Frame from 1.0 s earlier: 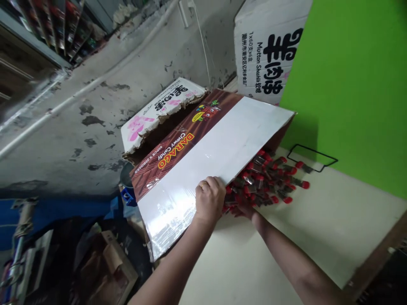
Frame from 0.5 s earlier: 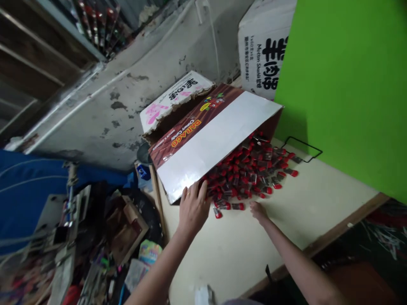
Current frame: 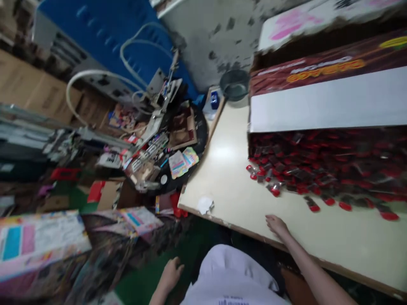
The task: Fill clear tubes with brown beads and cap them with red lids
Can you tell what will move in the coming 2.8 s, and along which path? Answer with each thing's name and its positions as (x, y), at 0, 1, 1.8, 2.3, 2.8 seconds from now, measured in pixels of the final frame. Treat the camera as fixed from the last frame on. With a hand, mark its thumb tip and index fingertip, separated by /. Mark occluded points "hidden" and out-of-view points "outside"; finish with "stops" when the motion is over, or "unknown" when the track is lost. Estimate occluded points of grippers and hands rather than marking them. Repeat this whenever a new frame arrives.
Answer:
crumpled white tissue: (205, 205) (190, 253) (167, 242) hidden hidden
left hand: (182, 265)/(183, 262) (158, 259)/(166, 253) outside outside outside

